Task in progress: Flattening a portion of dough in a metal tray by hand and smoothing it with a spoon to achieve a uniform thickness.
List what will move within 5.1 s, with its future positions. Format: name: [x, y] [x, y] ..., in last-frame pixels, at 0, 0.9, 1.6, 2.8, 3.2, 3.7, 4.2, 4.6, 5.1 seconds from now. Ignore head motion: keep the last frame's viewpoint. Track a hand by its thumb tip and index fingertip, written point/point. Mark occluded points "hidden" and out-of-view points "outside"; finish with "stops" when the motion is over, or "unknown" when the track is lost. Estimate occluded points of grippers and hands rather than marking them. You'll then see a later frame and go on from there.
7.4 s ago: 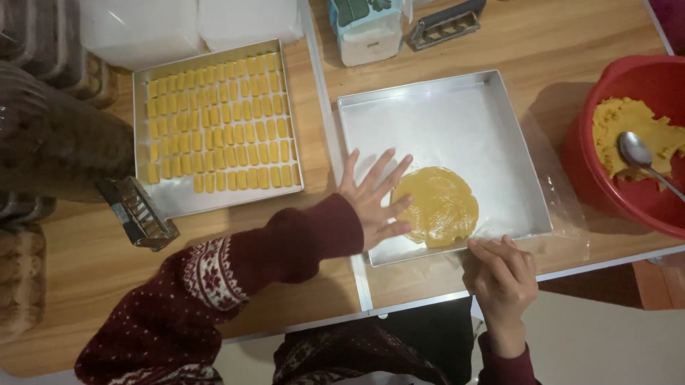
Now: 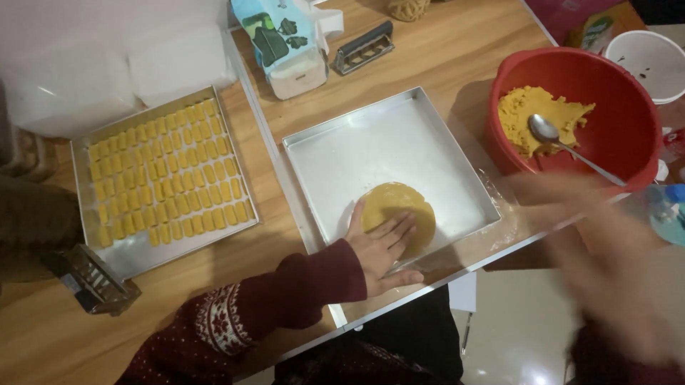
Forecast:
flat round of yellow dough: [397, 219] [400, 216] [389, 212] [393, 208] [397, 208] [392, 210] [391, 206] [397, 205] [392, 208]
clear plastic sheet: [426, 212] [428, 212] [414, 206] stops
left hand: [423, 280]/[417, 226] [397, 224]/[392, 189] [398, 269]/[378, 219] [397, 244]/[371, 201] [392, 246]/[373, 202] [393, 251]/[372, 203] [418, 262]/[399, 219] [398, 232]/[378, 198] [406, 276]/[396, 239]
right hand: [546, 222]/[510, 187] [424, 252]/[424, 247] [383, 213]/[372, 197] [414, 229]/[419, 203] [384, 215]/[378, 199] [396, 202]/[398, 180] [405, 237]/[399, 224] [407, 239]/[402, 225] [404, 251]/[399, 222]

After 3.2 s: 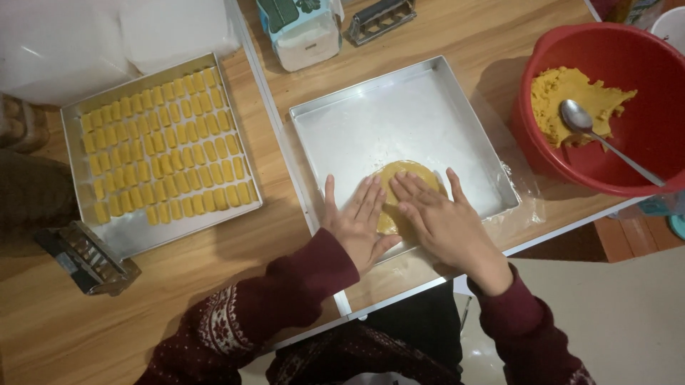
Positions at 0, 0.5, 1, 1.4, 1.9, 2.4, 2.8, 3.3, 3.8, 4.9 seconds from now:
flat round of yellow dough: [410, 199] [404, 201] [404, 196] [410, 197] [404, 199] [403, 199] [402, 197] [397, 178] stops
clear plastic sheet: [435, 197] [431, 199] [431, 194] [436, 195] [432, 196] [431, 195] [428, 193] [423, 175] [419, 173] [418, 169]
left hand: [402, 240]/[383, 190] [404, 246]/[383, 192] [431, 260]/[411, 210] [410, 226]/[390, 187] [415, 272]/[406, 231] [404, 254]/[392, 202] [405, 271]/[389, 202] [404, 258]/[381, 200] [402, 254]/[380, 196] [400, 250]/[379, 197]
right hand: [396, 207]/[389, 188] [410, 194]/[412, 169] [417, 231]/[410, 215] [418, 233]/[413, 217] [414, 245]/[410, 213] [389, 263]/[386, 214] [417, 196]/[406, 176] [373, 201]/[361, 177] [378, 170]/[376, 134] [400, 201]/[393, 173]

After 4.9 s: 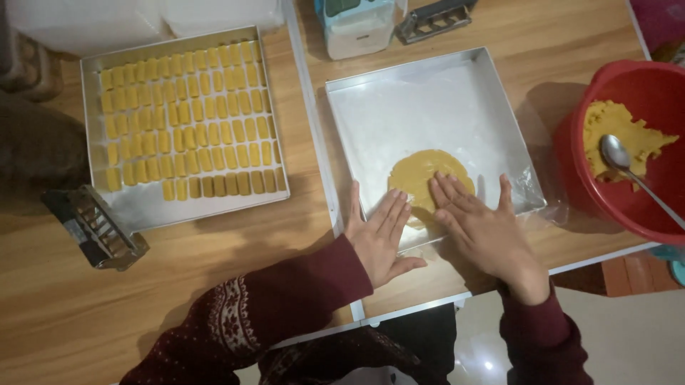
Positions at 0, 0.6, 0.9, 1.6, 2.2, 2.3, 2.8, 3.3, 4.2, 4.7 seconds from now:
flat round of yellow dough: [430, 188] [434, 190] [431, 191] [435, 191] [437, 189] [437, 189] [443, 193] [444, 195] [445, 193] [450, 191]
clear plastic sheet: [457, 185] [460, 189] [458, 190] [461, 190] [463, 187] [463, 187] [467, 191] [468, 193] [469, 192] [475, 193]
left hand: [427, 265]/[409, 206] [426, 265]/[410, 207] [427, 266]/[410, 207] [425, 265]/[416, 214] [429, 263]/[405, 192] [429, 263]/[405, 188] [433, 266]/[413, 199] [428, 266]/[436, 222] stops
right hand: [434, 214]/[426, 184] [432, 231]/[422, 204] [459, 213]/[462, 191] [438, 183]/[433, 162] [397, 226]/[392, 197] [401, 242]/[394, 215] [466, 237]/[440, 235] [447, 214]/[443, 152] [439, 217]/[447, 136] [451, 240]/[433, 182]

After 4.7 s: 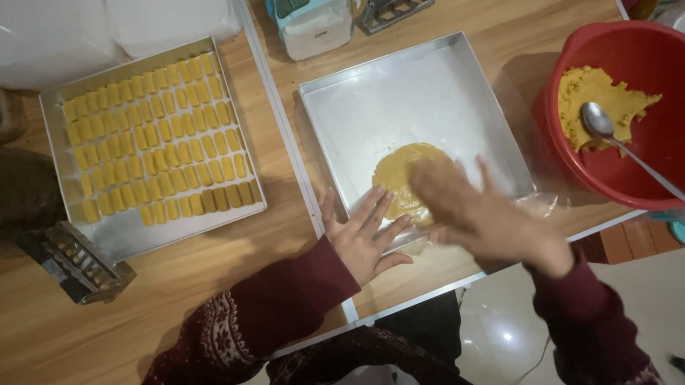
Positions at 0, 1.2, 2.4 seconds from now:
flat round of yellow dough: [417, 185] [416, 190] [413, 200]
clear plastic sheet: [443, 184] [442, 188] [440, 198]
left hand: [416, 263]/[411, 213] [408, 266]/[411, 216] [360, 254]/[372, 230]
right hand: [425, 234]/[404, 176] [426, 247]/[414, 199] [391, 266]/[377, 247]

